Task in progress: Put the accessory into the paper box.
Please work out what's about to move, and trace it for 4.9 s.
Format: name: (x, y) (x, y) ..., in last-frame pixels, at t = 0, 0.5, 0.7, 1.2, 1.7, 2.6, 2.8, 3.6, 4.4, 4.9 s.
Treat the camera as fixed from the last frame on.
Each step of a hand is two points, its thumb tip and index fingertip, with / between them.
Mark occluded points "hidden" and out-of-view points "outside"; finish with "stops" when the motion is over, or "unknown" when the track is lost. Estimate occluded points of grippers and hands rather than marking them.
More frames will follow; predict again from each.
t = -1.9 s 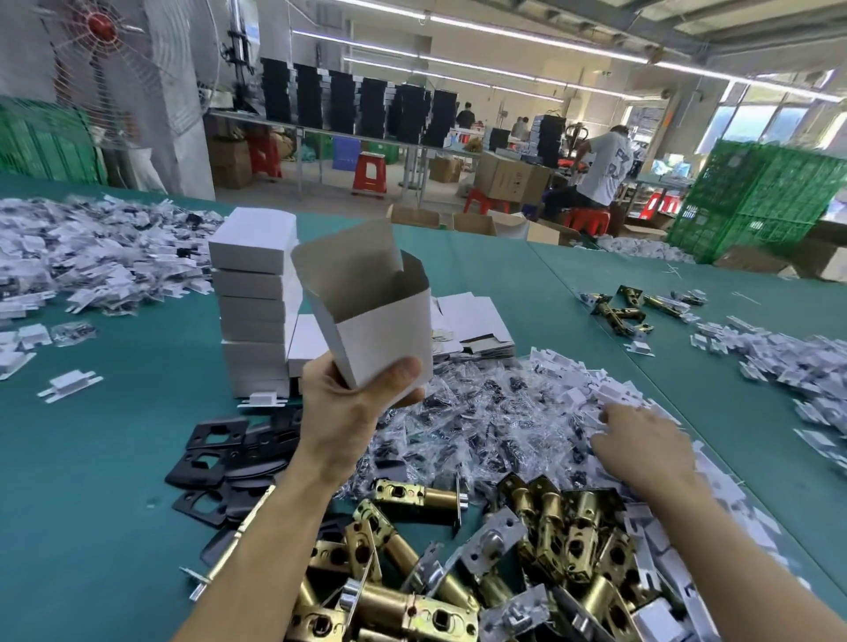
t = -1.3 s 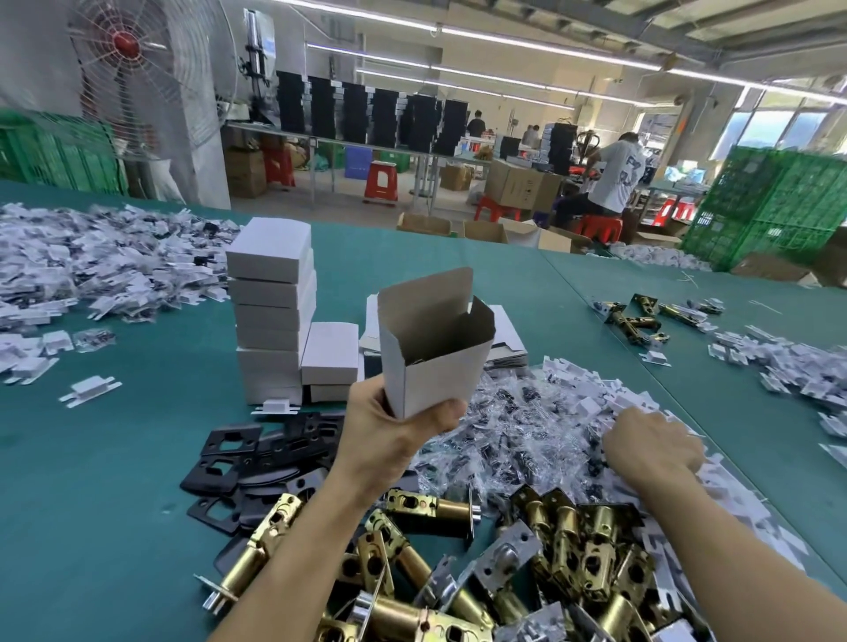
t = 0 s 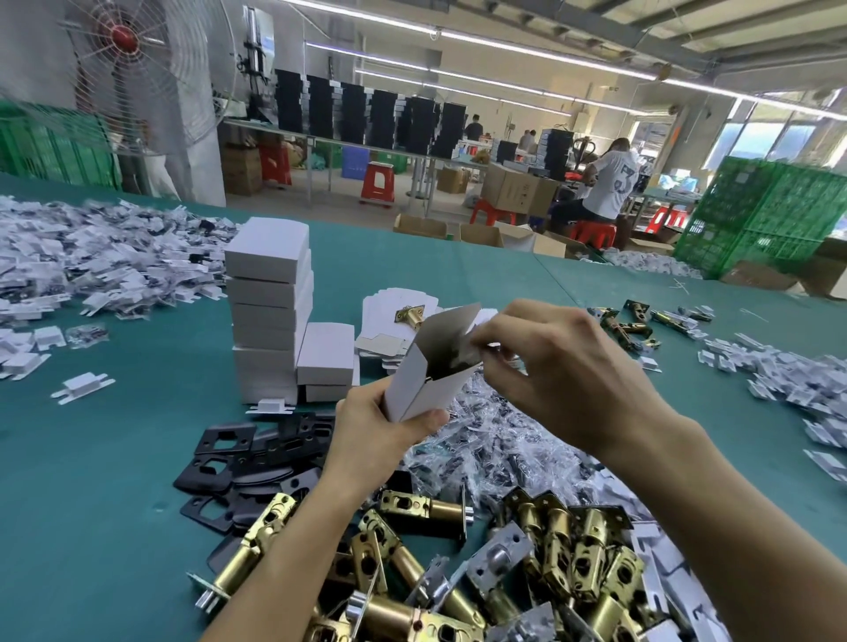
white paper box: (431, 371) (436, 375) (441, 379) (361, 312) (361, 315) (369, 330) (388, 340) (403, 360) (375, 346) (394, 355)
black strike plate: hidden hidden hidden hidden (359, 433) (467, 306) (469, 298) (409, 335) hidden hidden
small clear bag of screws: hidden hidden hidden hidden hidden hidden hidden hidden (453, 425) (476, 412)
left hand: (452, 411)/(437, 389) (451, 414)/(439, 392) (448, 416)/(440, 396) (380, 353)/(353, 346) (377, 360)/(353, 344) (388, 376)/(368, 359) (403, 388)/(385, 369) (427, 415)/(410, 388) (403, 385)/(382, 373) (409, 402)/(388, 380)
right hand: (483, 344)/(479, 349) (484, 345)/(472, 331) (491, 360)/(481, 364) (435, 416)/(419, 412) (363, 447)/(356, 414) (479, 308)/(468, 294) (487, 298)/(479, 283) (408, 322)/(384, 325) (442, 428)/(450, 426) (474, 403)/(462, 388)

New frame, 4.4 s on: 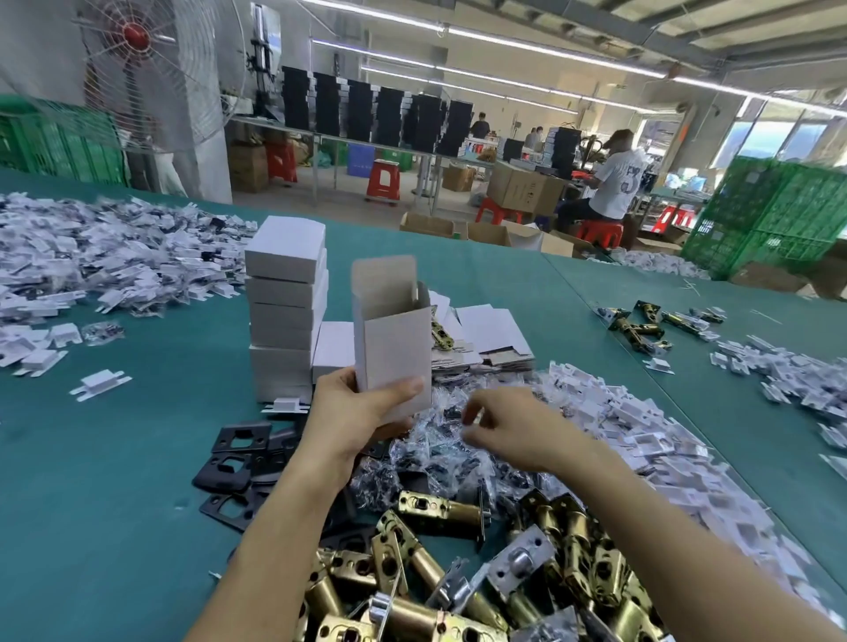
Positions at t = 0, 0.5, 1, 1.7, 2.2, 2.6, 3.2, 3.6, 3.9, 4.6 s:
white paper box: (394, 347) (413, 356) (434, 369) (433, 367) (436, 369) (450, 378) (449, 402) (467, 427) (462, 428) (462, 433)
small clear bag of screws: (470, 426) (493, 414) (448, 341) hidden hidden hidden hidden hidden hidden hidden
left hand: (422, 386)/(400, 374) (427, 403)/(406, 381) (450, 424)/(435, 391) (459, 419)/(439, 394) (456, 420)/(440, 392) (464, 427)/(456, 404) (468, 422)/(464, 391) (480, 463)/(478, 437) (477, 457)/(473, 433) (477, 447)/(473, 414)
right hand: (459, 429)/(466, 427) (492, 405)/(480, 390) (458, 336)/(449, 320) (452, 343)/(433, 341) (488, 352)/(436, 355) (468, 381)/(452, 359) (458, 375)/(453, 375) (500, 411)/(499, 422) (507, 408)/(495, 412) (477, 426)/(472, 423)

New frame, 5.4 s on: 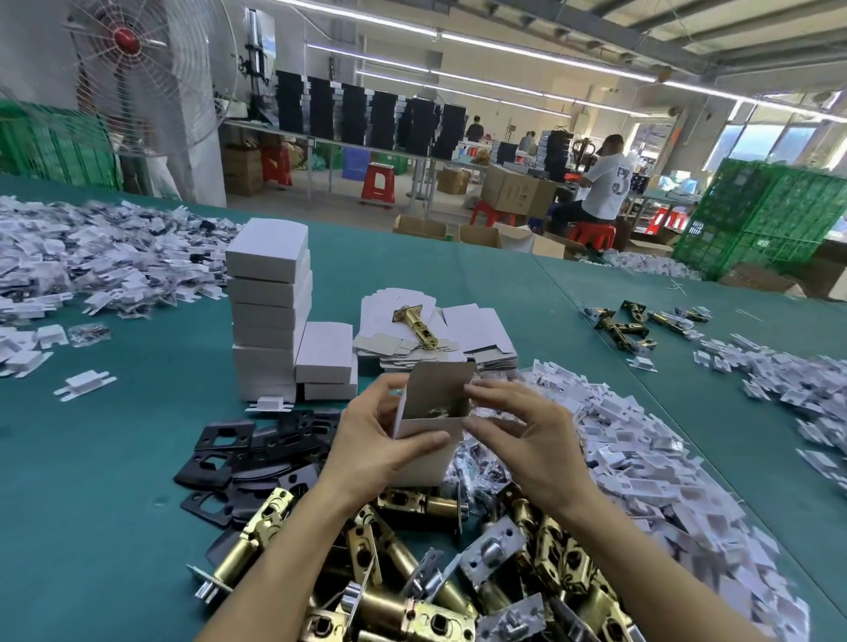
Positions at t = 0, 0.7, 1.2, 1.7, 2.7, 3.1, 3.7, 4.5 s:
white paper box: (430, 434) (425, 438) (420, 440) (418, 440) (418, 440) (434, 390) (406, 365) (328, 330)
left hand: (448, 436)/(427, 385) (434, 430)/(423, 401) (426, 424)/(415, 398) (425, 425)/(390, 390) (427, 415)/(414, 404) (414, 387)/(393, 368) (378, 371)/(367, 371) (335, 345)/(299, 361)
right hand: (465, 421)/(464, 386) (458, 426)/(442, 412) (451, 399)/(442, 389) (446, 409)/(437, 395) (438, 429)/(431, 402) (475, 381)/(475, 363) (447, 354)/(446, 342) (439, 365)/(429, 349)

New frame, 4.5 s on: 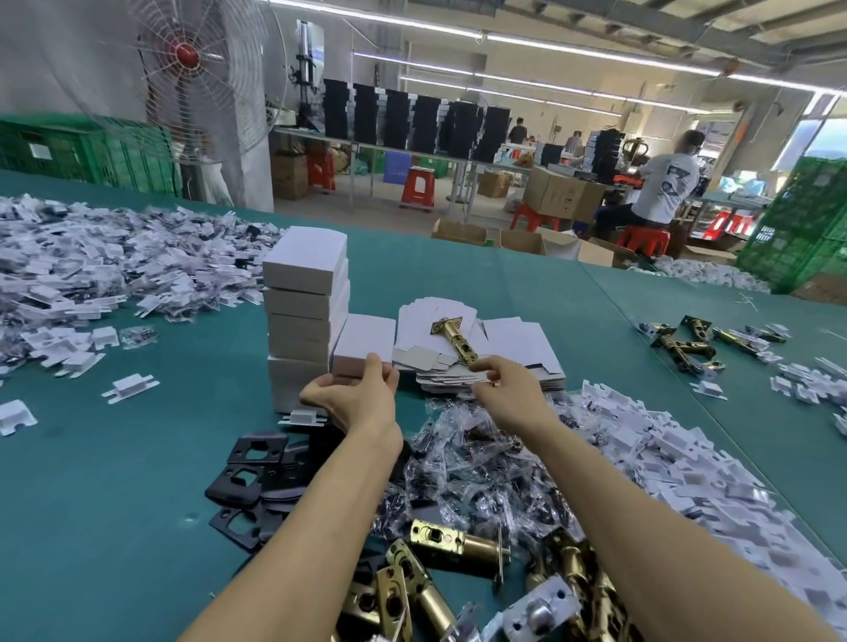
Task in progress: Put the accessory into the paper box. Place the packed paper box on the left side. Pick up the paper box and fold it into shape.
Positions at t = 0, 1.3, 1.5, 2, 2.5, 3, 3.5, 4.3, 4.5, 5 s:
white folding paper box: (427, 328) (442, 323) (437, 309) (460, 278) (513, 346) (489, 351) (455, 447) (423, 454) (428, 456) (455, 459)
brass lock cylinder: (457, 340) (497, 323) (478, 319) (451, 328) stops
left hand: (371, 360)/(333, 375) (414, 348)/(425, 337) (411, 341)/(426, 321) (405, 308)/(408, 254) (444, 392)/(472, 379) (522, 414)/(448, 308) (477, 456)/(499, 407) (446, 387)/(508, 399) (441, 387)/(501, 410) (433, 383)/(498, 400)
right hand: (480, 385)/(469, 367) (504, 346)/(496, 335) (488, 340)/(477, 333) (449, 360)/(443, 358) (544, 337)/(534, 334) (500, 360)/(496, 340) (449, 434)/(463, 378) (487, 406)/(488, 363) (487, 405)/(476, 375) (490, 386)/(471, 364)

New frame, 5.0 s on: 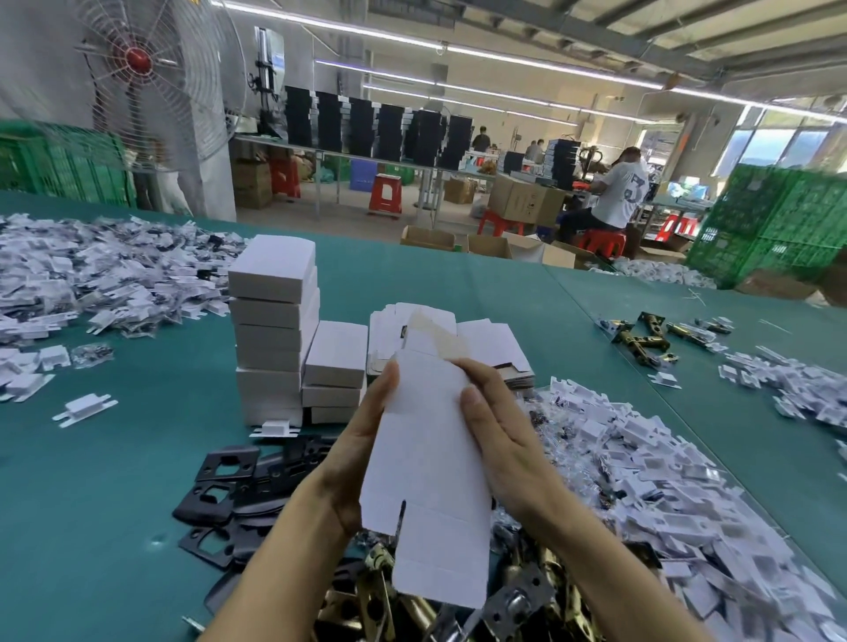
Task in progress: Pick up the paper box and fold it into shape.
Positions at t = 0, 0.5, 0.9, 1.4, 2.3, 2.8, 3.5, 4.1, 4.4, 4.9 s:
white folding paper box: (430, 457) (420, 455) (429, 453) (460, 468) (457, 458) (468, 436) (469, 432) (463, 407) (456, 414) (463, 417)
left hand: (406, 384)/(470, 399) (441, 393)/(489, 403) (427, 381)/(475, 393) (433, 360)/(448, 377) (459, 383)/(456, 401) (502, 437)/(467, 374) (488, 420)/(470, 373) (484, 445)/(455, 382) (486, 447)/(445, 346) (490, 451)/(454, 357)
right hand: (461, 385)/(442, 365) (467, 393)/(466, 415) (471, 399)/(468, 351) (491, 392)/(474, 373) (490, 413)/(486, 370) (501, 416)/(495, 399) (493, 415)/(495, 402) (500, 385)/(519, 345) (487, 403)/(487, 399) (478, 408)/(491, 406)

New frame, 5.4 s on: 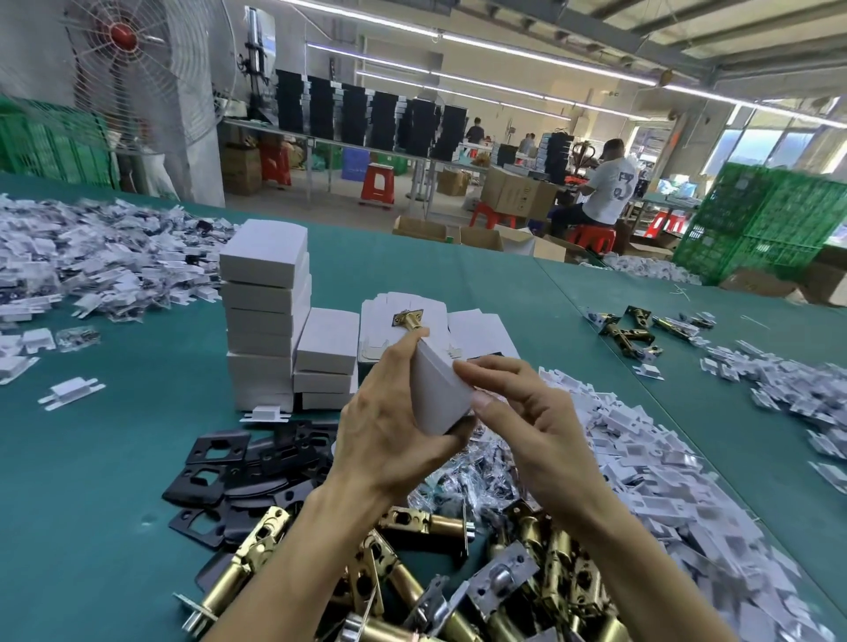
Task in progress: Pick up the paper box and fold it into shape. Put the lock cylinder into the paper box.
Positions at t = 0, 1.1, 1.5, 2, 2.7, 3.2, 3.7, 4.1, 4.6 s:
white folding paper box: (439, 389) (479, 342) (413, 387) (432, 380) (444, 379) (414, 357) (411, 354) (415, 356) (437, 373)
brass lock cylinder: (425, 523) (425, 523) (425, 523) (425, 523) (425, 523) (425, 523) (407, 499) (501, 331) (473, 301)
left hand: (479, 419)/(425, 325) (444, 340)/(416, 347) (417, 346)/(449, 363) (443, 386)/(457, 365) (460, 420)/(450, 385) (440, 391)/(428, 368) (445, 390)/(426, 366) (431, 398)/(420, 378) (454, 419)/(449, 398)
right hand: (467, 396)/(455, 367) (503, 377)/(544, 321) (416, 447)/(423, 402) (447, 404)/(467, 347) (624, 427)/(621, 409) (494, 451)/(491, 439) (415, 513)/(396, 472) (493, 329)/(526, 279) (450, 309)/(493, 263)

